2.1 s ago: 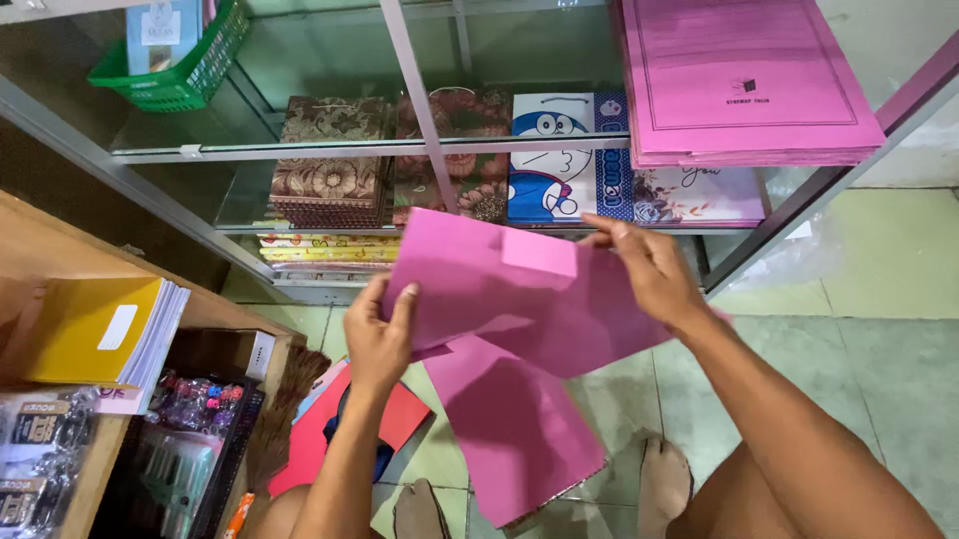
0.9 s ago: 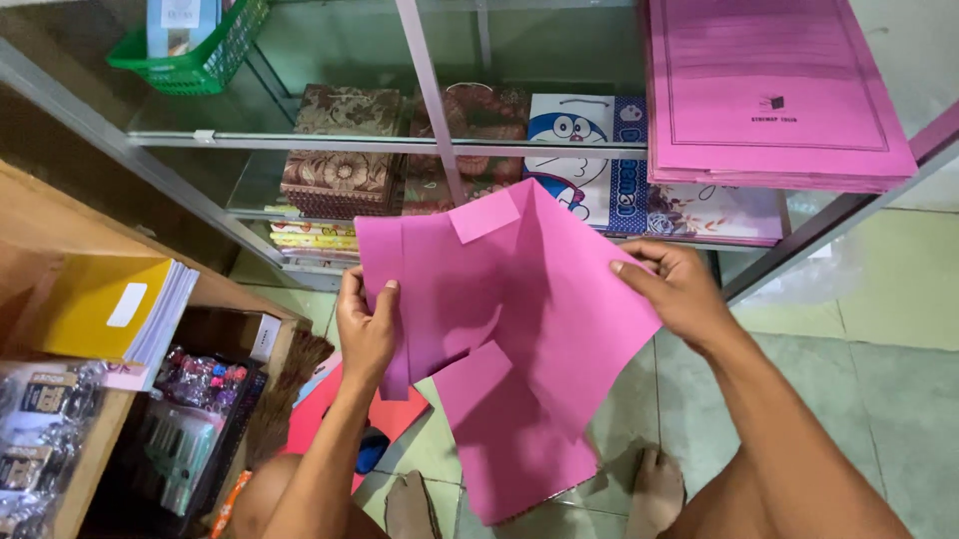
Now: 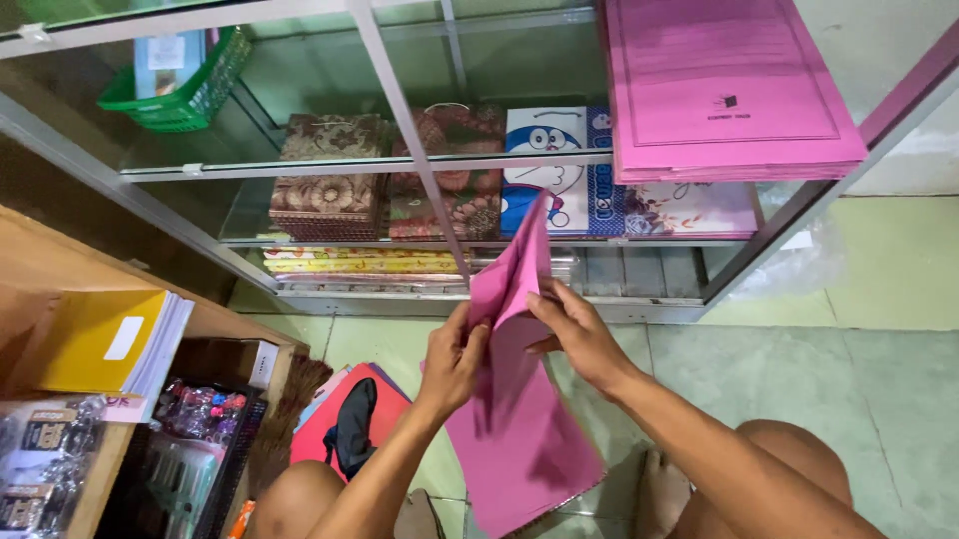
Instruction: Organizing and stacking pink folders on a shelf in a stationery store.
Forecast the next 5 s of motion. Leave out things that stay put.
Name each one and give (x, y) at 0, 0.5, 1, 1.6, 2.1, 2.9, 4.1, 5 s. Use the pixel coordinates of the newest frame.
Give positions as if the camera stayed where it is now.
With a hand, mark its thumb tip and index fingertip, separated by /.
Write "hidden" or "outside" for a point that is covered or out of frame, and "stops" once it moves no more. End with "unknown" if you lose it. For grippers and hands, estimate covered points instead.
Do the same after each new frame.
pink paper folder: (509, 284) (503, 264) (510, 325) (465, 367) (497, 331) (547, 286) (661, 117) (673, 96)
left hand: (484, 323)/(490, 307) (443, 305)/(455, 312) (434, 355)/(422, 315) (411, 326)/(415, 313) (348, 331)/(316, 287) (463, 324)/(465, 327) (614, 135)/(602, 102) (634, 220)/(620, 123)
right hand: (537, 299)/(522, 280) (510, 340)/(512, 282) (561, 273)/(561, 250) (520, 343)/(517, 328) (599, 288)/(587, 279) (637, 250)/(677, 194) (688, 262)/(734, 192) (695, 200)/(723, 162)

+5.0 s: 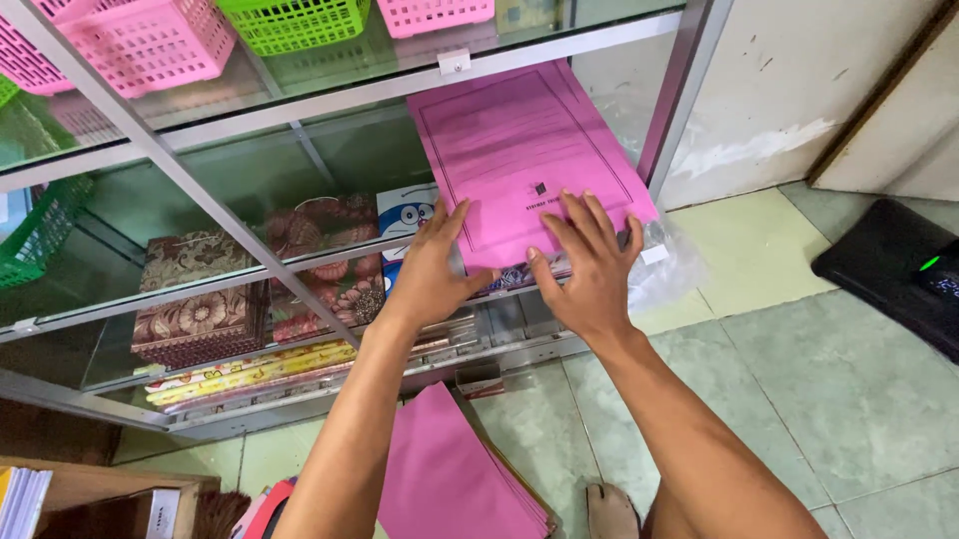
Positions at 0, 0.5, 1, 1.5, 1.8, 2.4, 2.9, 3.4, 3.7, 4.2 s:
pink paper folder: (524, 157) (536, 146) (540, 146) (550, 167) stops
pink paper folder: (450, 472) (450, 472) (450, 472) (462, 482) (467, 475) (450, 461) (454, 458) (459, 455) (455, 454) (456, 444)
left hand: (493, 277)/(460, 198) (479, 240)/(455, 198) (470, 256)/(449, 210) (382, 444)/(375, 445) (418, 487)/(399, 481) (430, 477)/(391, 477) (409, 450)/(382, 470) (394, 469)/(393, 470) (396, 476)/(383, 479) (416, 476)/(409, 476)
right hand: (531, 252)/(543, 218) (540, 250)/(542, 212) (546, 242)/(548, 201) (447, 401)/(426, 381) (472, 416)/(466, 387) (488, 450)/(493, 418) (494, 450)/(494, 417) (490, 423)/(493, 422) (483, 419)/(489, 416) (481, 410)/(486, 407)

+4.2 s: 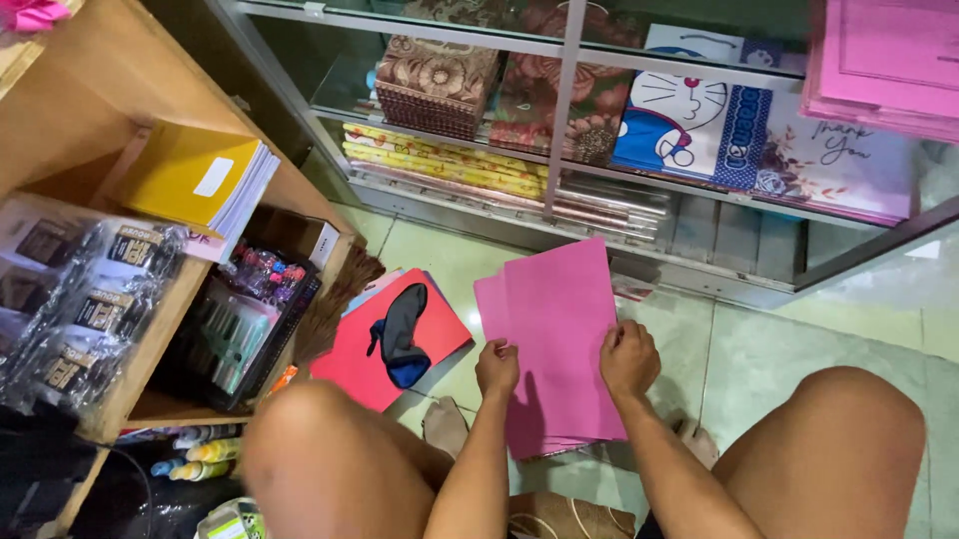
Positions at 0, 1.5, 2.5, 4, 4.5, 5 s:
pink paper folder: (562, 341) (542, 205) (561, 252) (549, 238) (498, 202) (517, 177)
left hand: (512, 346)/(504, 342) (471, 196)/(472, 163) (588, 247)/(532, 175) (500, 203)/(489, 129) (466, 157)/(457, 179) (458, 156)/(454, 178)
right hand: (613, 326)/(618, 327) (645, 214)/(661, 173) (578, 258)/(577, 253) (656, 188)/(648, 161) (605, 196)/(632, 132) (621, 189)/(640, 110)

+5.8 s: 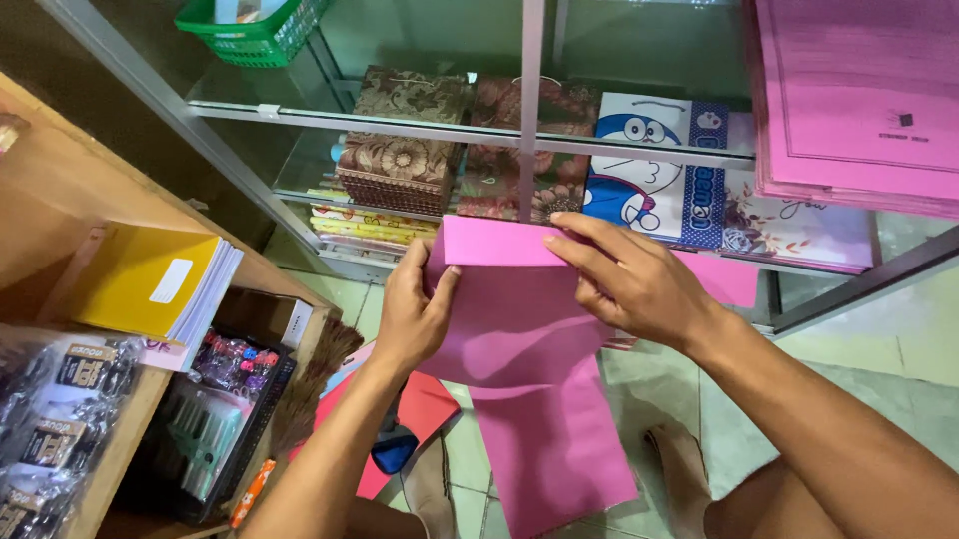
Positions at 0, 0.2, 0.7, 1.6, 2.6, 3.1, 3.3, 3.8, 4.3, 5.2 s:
pink paper folder: (517, 296) (524, 298) (508, 299) (558, 272) (563, 310) (565, 272) (559, 290) (557, 290) (563, 290) (526, 270)
left hand: (458, 266)/(446, 258) (469, 277)/(458, 250) (411, 240)/(417, 238) (363, 236)/(396, 229) (493, 296)/(486, 286) (458, 278)/(459, 272) (484, 275)/(484, 256) (466, 264)/(472, 257) (466, 267)/(474, 260) (375, 239)/(381, 232)
right hand: (586, 279)/(555, 237) (591, 275)/(559, 241) (639, 257)/(613, 241) (703, 188)/(695, 201) (641, 229)/(629, 211) (627, 249)/(625, 219) (598, 271)/(588, 232) (614, 239)/(628, 239) (650, 203)/(616, 231) (680, 261)/(684, 254)

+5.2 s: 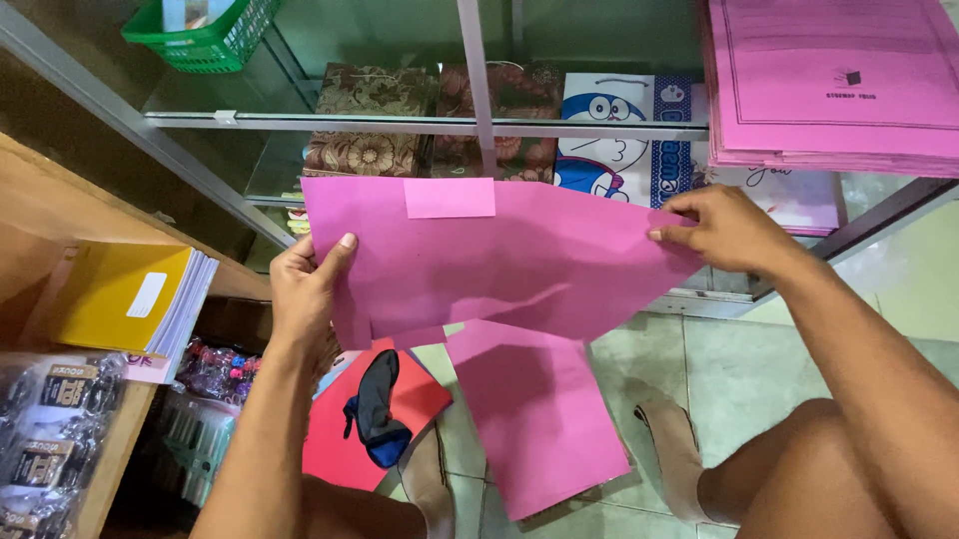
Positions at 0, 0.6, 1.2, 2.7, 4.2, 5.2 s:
pink paper folder: (502, 258) (533, 275) (531, 275) (525, 263) (509, 292) (524, 263)
left hand: (350, 238)/(355, 231) (427, 263)/(432, 238) (445, 255)/(453, 236) (476, 277)/(486, 277) (441, 295)/(446, 288) (456, 285)/(463, 280)
right hand: (652, 237)/(656, 230) (616, 243)/(607, 236) (586, 250)/(593, 210) (578, 221)/(603, 158) (599, 269)/(585, 242) (602, 225)/(596, 215)

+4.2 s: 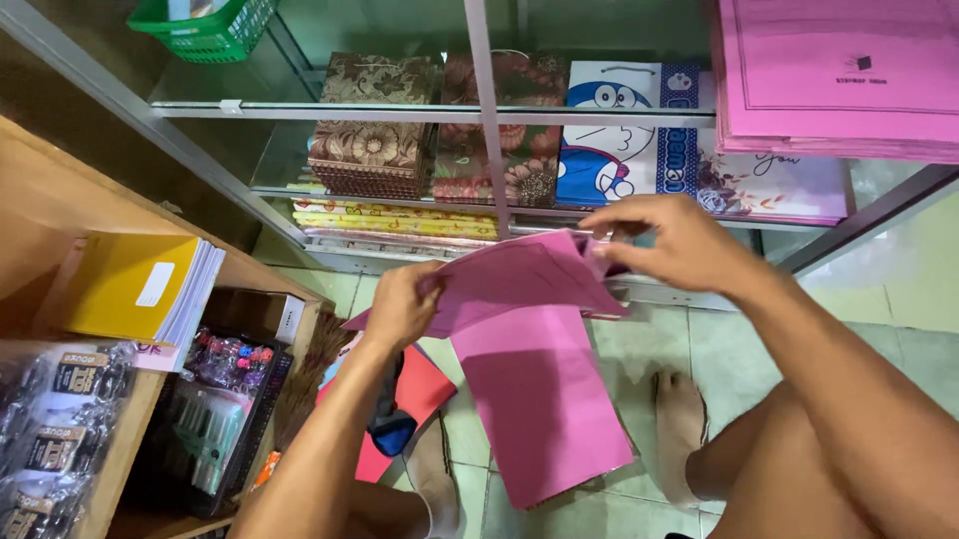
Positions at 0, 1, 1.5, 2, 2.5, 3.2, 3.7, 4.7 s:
pink paper folder: (509, 279) (524, 249) (516, 232) (622, 223) (727, 160) (868, 29) (856, 29) (854, 30)
left hand: (441, 283)/(446, 276) (455, 273)/(462, 268) (448, 256)/(460, 252) (516, 278)/(508, 243) (632, 198)/(625, 159) (733, 153)/(708, 94) (719, 149)/(700, 88) (717, 153)/(723, 105)
right hand: (600, 254)/(585, 226) (602, 209)/(597, 199) (598, 225)/(602, 191) (733, 173)/(754, 132) (800, 195)/(867, 128) (813, 162)/(815, 104) (782, 151)/(810, 86) (774, 141)/(810, 91)

